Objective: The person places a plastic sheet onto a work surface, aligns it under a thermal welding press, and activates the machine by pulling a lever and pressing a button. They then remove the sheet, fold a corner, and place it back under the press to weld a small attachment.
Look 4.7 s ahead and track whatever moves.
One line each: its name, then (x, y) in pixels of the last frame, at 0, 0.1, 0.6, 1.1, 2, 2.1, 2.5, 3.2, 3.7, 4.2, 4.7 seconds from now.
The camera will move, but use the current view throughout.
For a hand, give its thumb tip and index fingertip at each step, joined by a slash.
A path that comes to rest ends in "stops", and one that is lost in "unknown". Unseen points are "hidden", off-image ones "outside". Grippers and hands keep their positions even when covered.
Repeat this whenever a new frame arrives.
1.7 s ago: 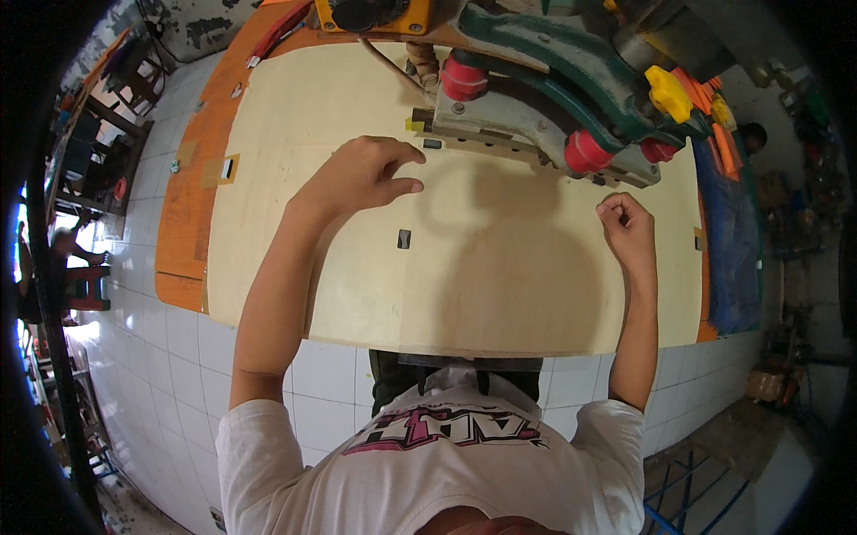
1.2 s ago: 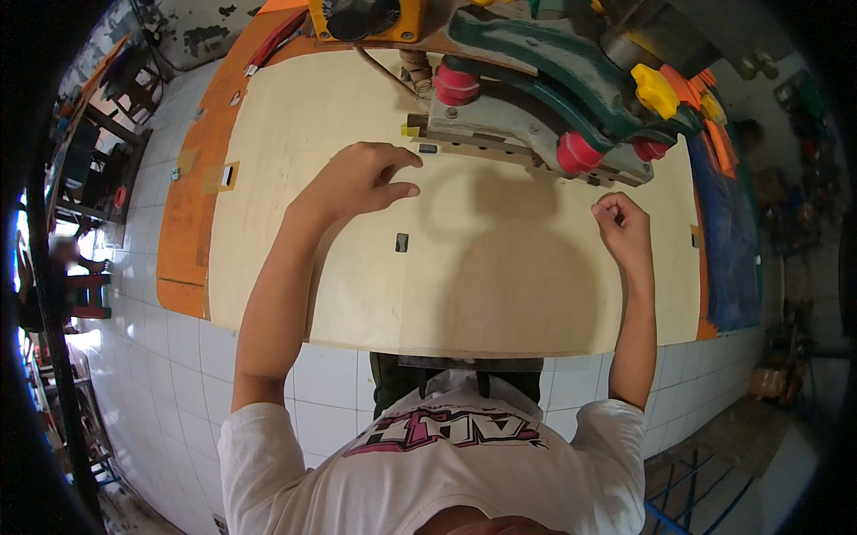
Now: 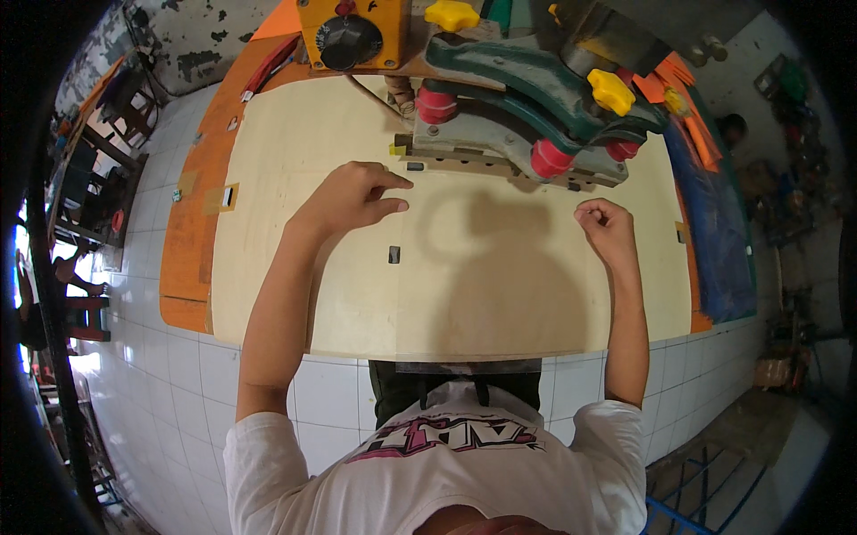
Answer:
clear plastic sheet: (493, 214) (493, 213) (494, 211) (492, 194) (490, 180) (490, 181) (488, 186) (499, 194) (501, 194) (494, 195) (494, 189)
left hand: (400, 209)/(406, 190) (400, 208)/(407, 187) (400, 204)/(402, 188) (383, 173)/(372, 183) (356, 136)/(361, 155) (355, 132)/(359, 154) (351, 133)/(357, 157) (359, 134)/(361, 157) (379, 160)/(373, 143) (409, 208)/(378, 142) (409, 209)/(378, 139)
right hand: (580, 214)/(579, 213) (579, 214)/(579, 213) (584, 210)/(583, 210) (598, 196)/(598, 196) (607, 175)/(598, 192) (608, 176)/(598, 194) (613, 181)/(601, 198) (624, 181)/(613, 197) (613, 201)/(612, 186) (571, 221)/(588, 174) (570, 221)/(587, 182)

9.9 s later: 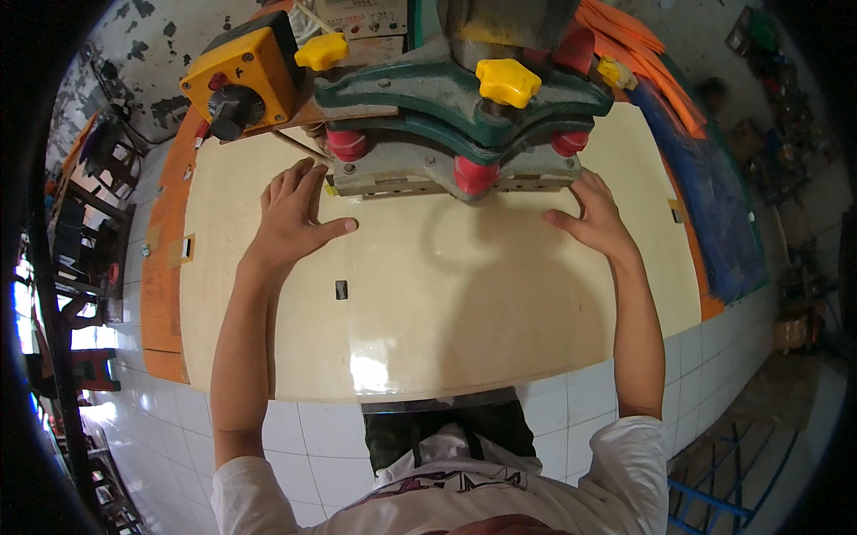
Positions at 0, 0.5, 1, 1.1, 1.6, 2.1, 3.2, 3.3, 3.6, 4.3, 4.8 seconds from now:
left hand: (354, 231)/(320, 169) (354, 230)/(319, 170) (350, 221)/(315, 167) (337, 224)/(310, 175) outside outside (306, 300)/(303, 301) (308, 301)/(305, 298) (313, 304)/(309, 301) stops
right hand: (544, 219)/(555, 169) (544, 218)/(557, 167) (551, 198)/(557, 166) (550, 191)/(553, 165) (551, 180)/(555, 165) (560, 179)/(558, 169) (702, 237)/(710, 224) (702, 236)/(710, 227) (701, 232)/(708, 231) (705, 251)/(707, 228) (723, 287)/(721, 259)

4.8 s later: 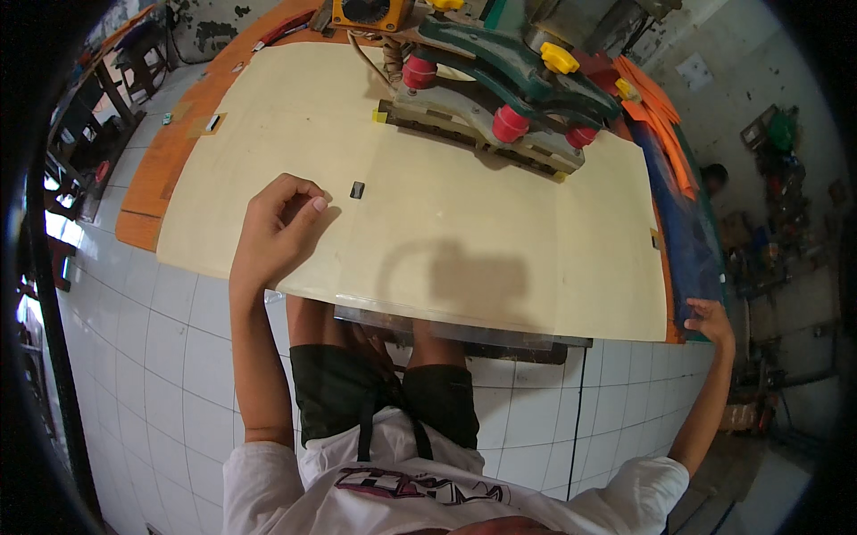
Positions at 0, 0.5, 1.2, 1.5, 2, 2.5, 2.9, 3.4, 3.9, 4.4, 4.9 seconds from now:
narrow clear plastic strip: hidden hidden (691, 256) (692, 258) (692, 259) (705, 241) (664, 206) (648, 226) (648, 242) (649, 254) (641, 229)
narrow clear plastic strip: hidden hidden hidden hidden hidden hidden hidden hidden (675, 247) (679, 257) (697, 276)
left hand: (321, 201)/(319, 202) (321, 202)/(318, 201) (320, 202)/(317, 203) (321, 202)/(318, 203) (320, 200)/(317, 201) (319, 199)/(316, 200) (316, 195)/(313, 193) (641, 239)/(625, 215) (648, 236)/(648, 240) (648, 253)/(647, 252) (641, 220)/(643, 219)
right hand: (688, 326)/(689, 302) (686, 339)/(688, 304) (683, 326)/(689, 314) (679, 336)/(691, 317) (694, 334)/(692, 319) (733, 288)/(731, 268) (662, 233)/(653, 207) (651, 253)/(644, 231) (668, 243)/(687, 226) (663, 253)/(673, 235) (712, 313)/(724, 308)

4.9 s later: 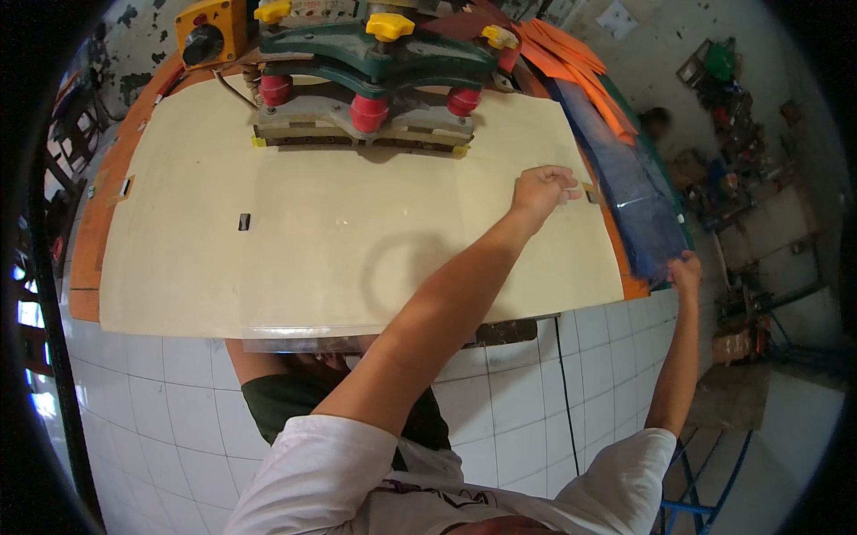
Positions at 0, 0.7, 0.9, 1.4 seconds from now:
narrow clear plastic strip: (569, 185) (548, 162) (509, 134) (515, 143)
narrow clear plastic strip: (645, 221) (624, 176) stops
left hand: (566, 175)/(569, 173) (546, 152)/(550, 147) (498, 124)/(498, 119) (504, 128)/(505, 119)
right hand: (673, 255)/(686, 247) (594, 204)/(614, 181) unknown

